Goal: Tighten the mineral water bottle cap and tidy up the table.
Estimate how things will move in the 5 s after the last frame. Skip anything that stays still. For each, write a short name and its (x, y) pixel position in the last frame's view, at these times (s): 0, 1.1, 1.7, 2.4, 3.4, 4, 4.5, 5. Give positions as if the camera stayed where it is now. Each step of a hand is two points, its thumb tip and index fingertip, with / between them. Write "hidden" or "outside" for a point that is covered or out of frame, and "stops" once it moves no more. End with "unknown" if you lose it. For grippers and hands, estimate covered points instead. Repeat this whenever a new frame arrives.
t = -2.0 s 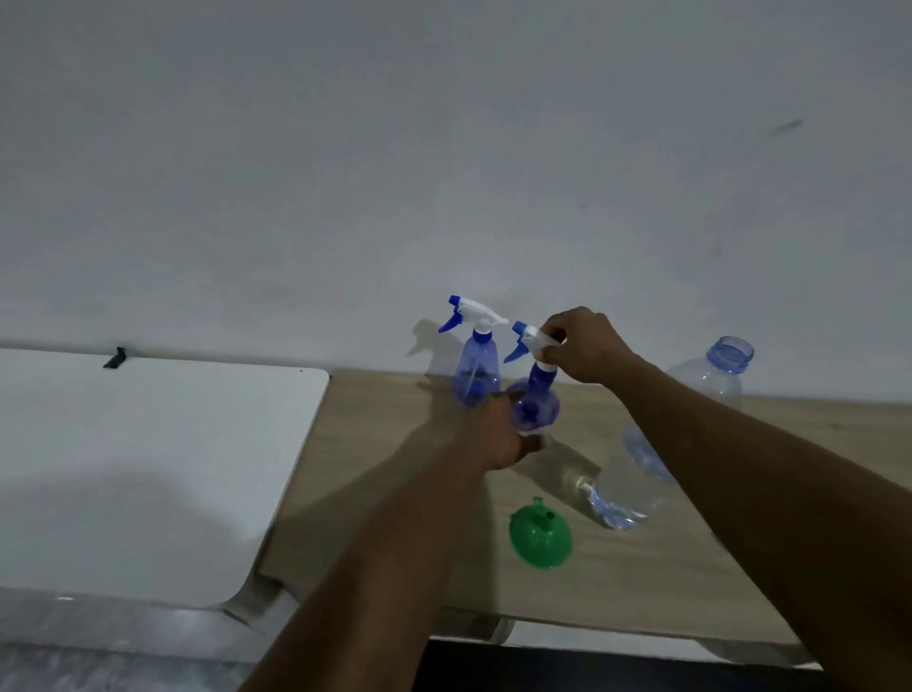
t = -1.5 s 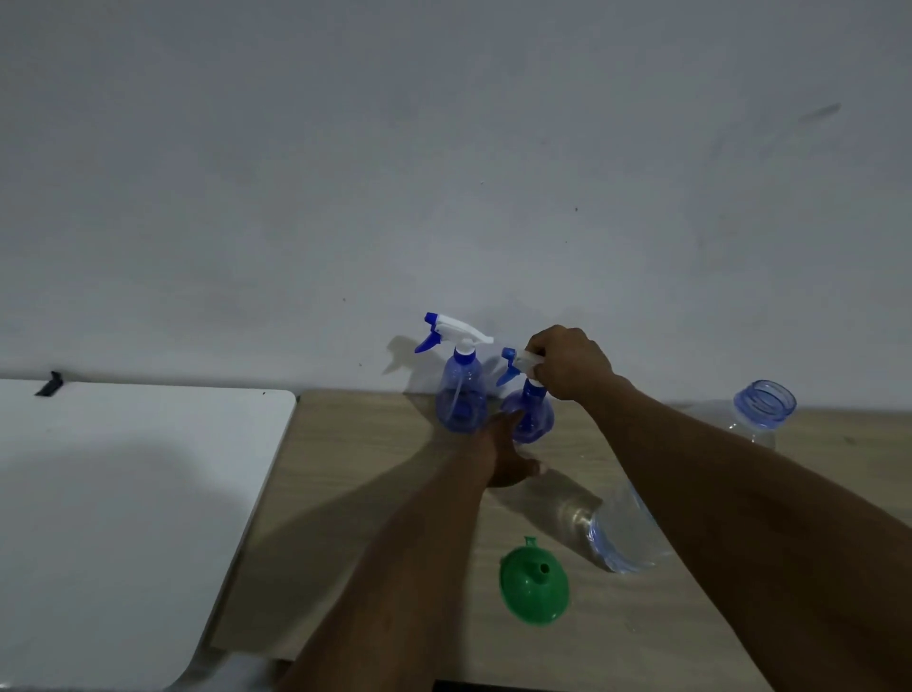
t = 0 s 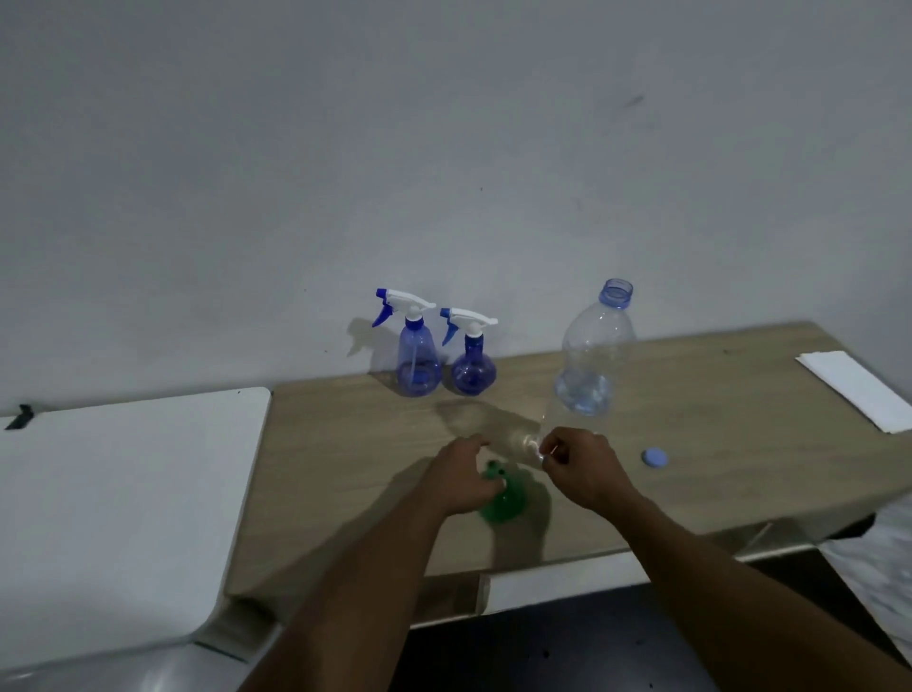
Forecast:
green funnel: (503, 495) (503, 495) (503, 495) (503, 495) (503, 495) (506, 488) (527, 383) (526, 363)
clear plastic water bottle: (587, 374) (622, 359) (637, 360) (655, 358) (652, 360) (637, 361) (618, 302) (600, 285)
light blue bottle cap: (654, 457) (673, 432) (673, 265) (678, 268) (661, 279) (662, 278) (639, 216) (616, 213)
left hand: (503, 485)/(488, 442) (648, 401)/(594, 353) (668, 398)/(611, 359) (668, 393)/(615, 372) (570, 461)/(521, 404) (510, 472)/(505, 461) (526, 370)/(524, 362) (515, 353)/(517, 348)
right hand: (547, 460)/(544, 460) (666, 435)/(657, 428) (670, 263)/(659, 261) (652, 277)/(660, 274) (632, 326)/(634, 305) (619, 343)/(643, 310) (602, 272)/(628, 251) (584, 265)/(610, 243)

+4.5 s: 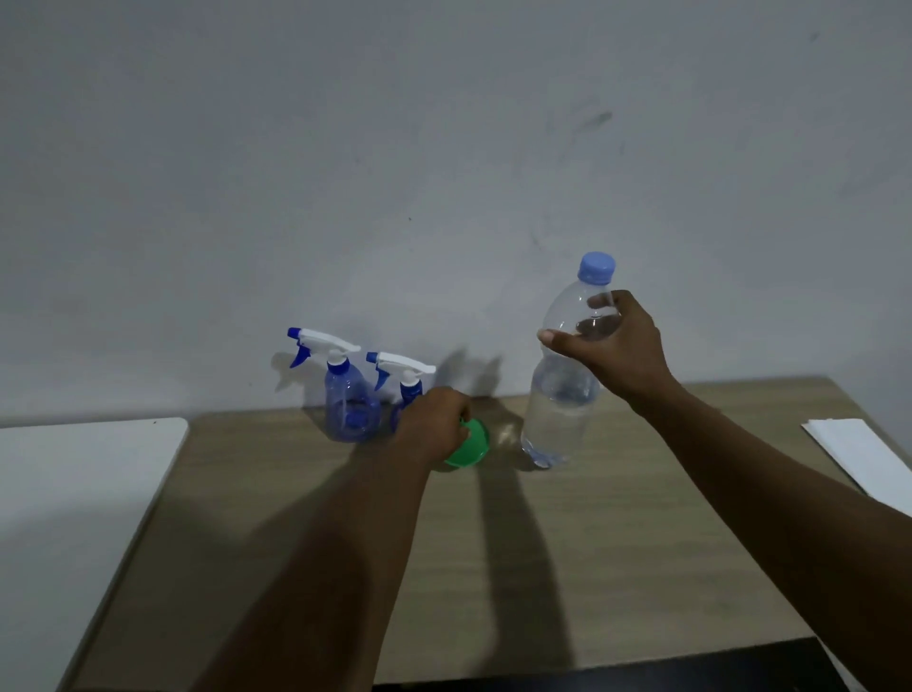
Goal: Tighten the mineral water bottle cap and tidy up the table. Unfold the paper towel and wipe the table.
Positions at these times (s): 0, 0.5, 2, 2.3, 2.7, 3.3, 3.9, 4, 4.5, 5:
green funnel: (467, 444) (480, 407) (472, 418) stops
clear plastic water bottle: (567, 371) (558, 339) (563, 346) stops
light blue bottle cap: (597, 267) (580, 253) stops
white paper towel: (865, 457) (865, 457) (865, 457) (865, 457) (865, 457) (868, 471) (878, 473) (878, 470) (906, 466) outside
left hand: (466, 430)/(466, 419) (463, 401)/(469, 394) (847, 510)/(835, 496) outside/(907, 512) (904, 526)/(885, 499) (889, 524)/(877, 499) (887, 517)/(876, 488) (897, 519)/(889, 487) (911, 526)/(891, 485) (906, 507)/(886, 478)
right hand: (545, 335)/(588, 304) (534, 316)/(576, 287) outside outside outside outside outside outside outside outside

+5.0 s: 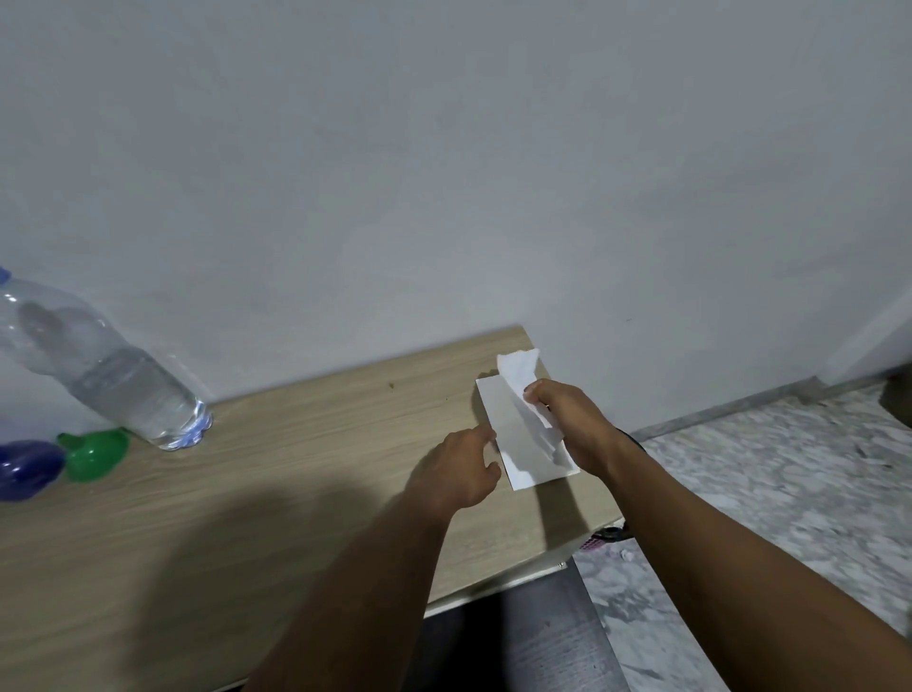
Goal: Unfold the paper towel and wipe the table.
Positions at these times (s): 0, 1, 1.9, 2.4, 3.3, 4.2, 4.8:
white paper towel: (527, 395) (517, 423) (496, 411) (468, 385) (504, 379) (452, 383) (425, 386)
white paper towel: hidden hidden hidden hidden (485, 447) (450, 461) (456, 450)
left hand: (497, 464)/(498, 434) (493, 421)/(482, 415) (466, 417)/(480, 377) (433, 392)/(436, 385) (451, 343)/(456, 346) (422, 337)/(430, 343) (397, 344)/(402, 346)
right hand: (530, 397)/(526, 407) (543, 409)/(534, 421) (520, 445)/(523, 443) (507, 380)/(505, 388) (552, 336)/(547, 351) (516, 459)/(522, 430) (519, 451)/(524, 438)

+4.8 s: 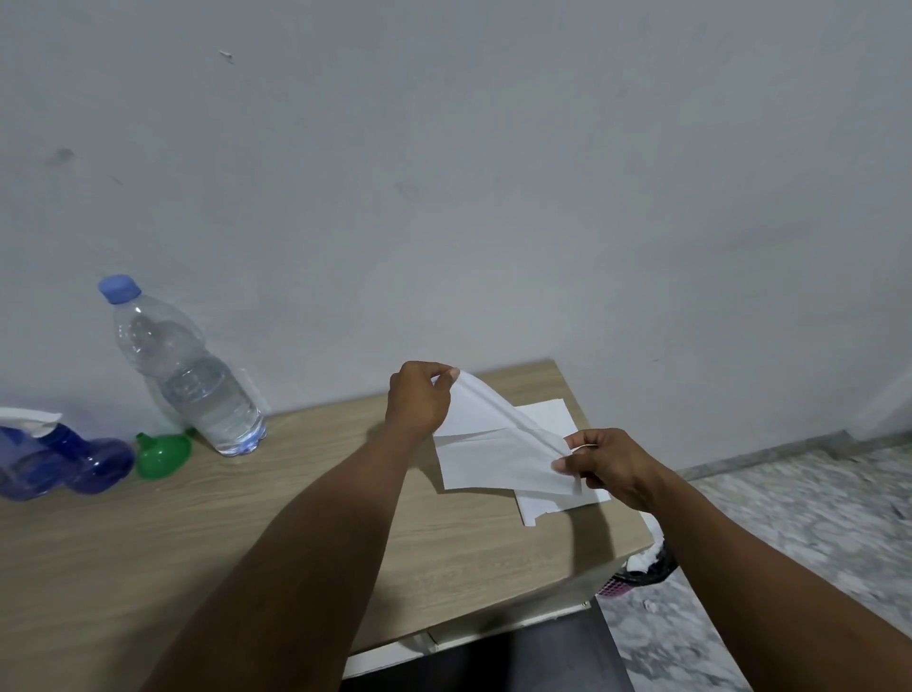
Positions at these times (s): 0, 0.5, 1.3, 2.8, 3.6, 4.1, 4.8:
white paper towel: (470, 407) (462, 403) (444, 405) (100, 523) (90, 560) outside outside
white paper towel: (510, 457) (521, 456) (545, 475) (419, 511) (419, 511) (419, 511) hidden
left hand: (450, 367)/(452, 369) (437, 359)/(436, 366) (443, 363)/(443, 367) (51, 497)/(58, 496) (10, 572)/outside outside outside
right hand: (557, 472)/(561, 460) (582, 465)/(576, 458) (610, 476)/(617, 476) (136, 527)/(144, 513) (138, 534)/(157, 526) (31, 530)/(33, 531) outside

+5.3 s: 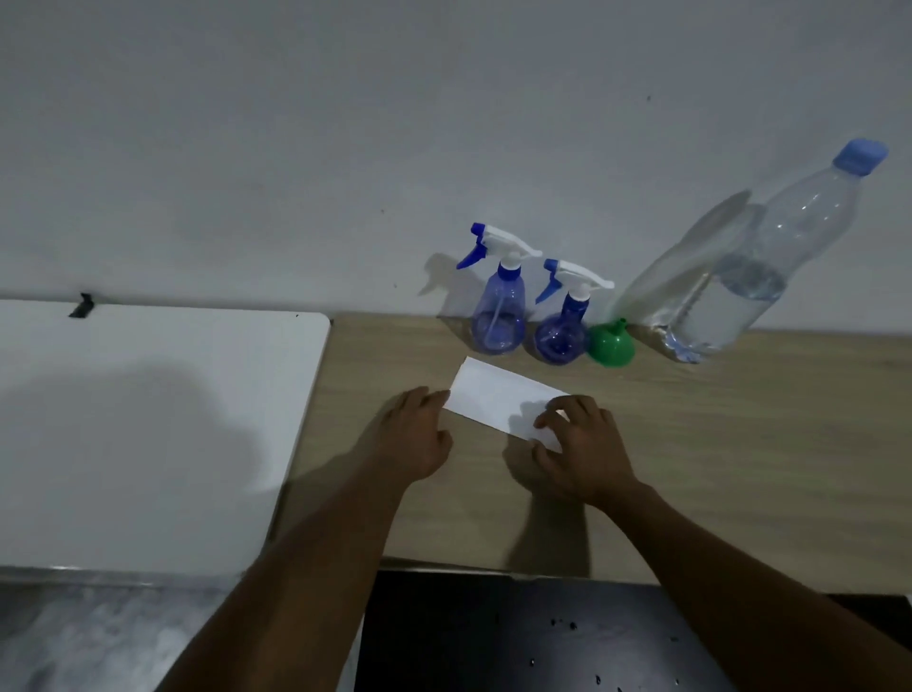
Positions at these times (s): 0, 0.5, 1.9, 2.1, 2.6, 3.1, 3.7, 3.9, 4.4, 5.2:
white paper towel: (506, 399) (517, 398) (713, 498) (641, 492) (474, 470) (610, 548) (867, 571) (873, 575) (700, 577) (491, 548)
left hand: (443, 432)/(439, 391) (447, 448)/(433, 412) (549, 451)/(550, 441) (467, 442)/(469, 433) (384, 466)/(394, 478) (535, 513)/(539, 514) (723, 585)/(723, 590) (707, 586)/(709, 595) (522, 539)/(532, 556) (391, 524)/(398, 545)
right hand: (538, 447)/(543, 429) (481, 430)/(476, 387) (654, 459)/(700, 461) (580, 451)/(632, 456) (424, 507)/(439, 452) (587, 636)/(559, 550) (820, 605)/(807, 536) (813, 573)/(837, 539) (619, 540)/(685, 544) (485, 582)/(464, 557)

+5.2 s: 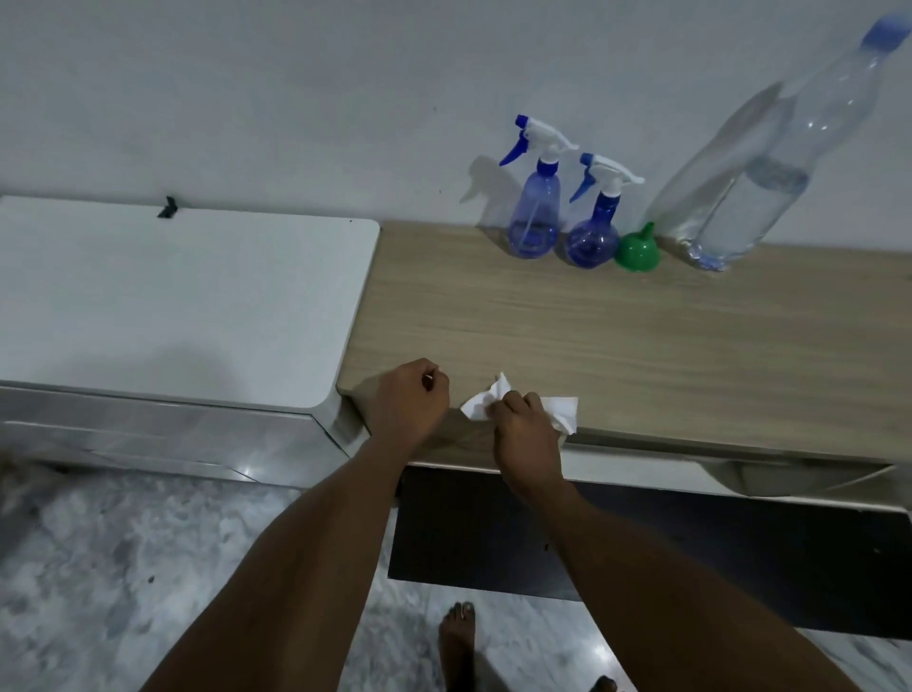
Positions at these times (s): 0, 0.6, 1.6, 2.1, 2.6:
white paper towel: (519, 405) (721, 382) outside outside outside
left hand: (437, 370)/(442, 389) (696, 392)/(675, 377) outside outside outside
right hand: (513, 431)/(496, 412) (741, 363)/(735, 360) outside outside outside

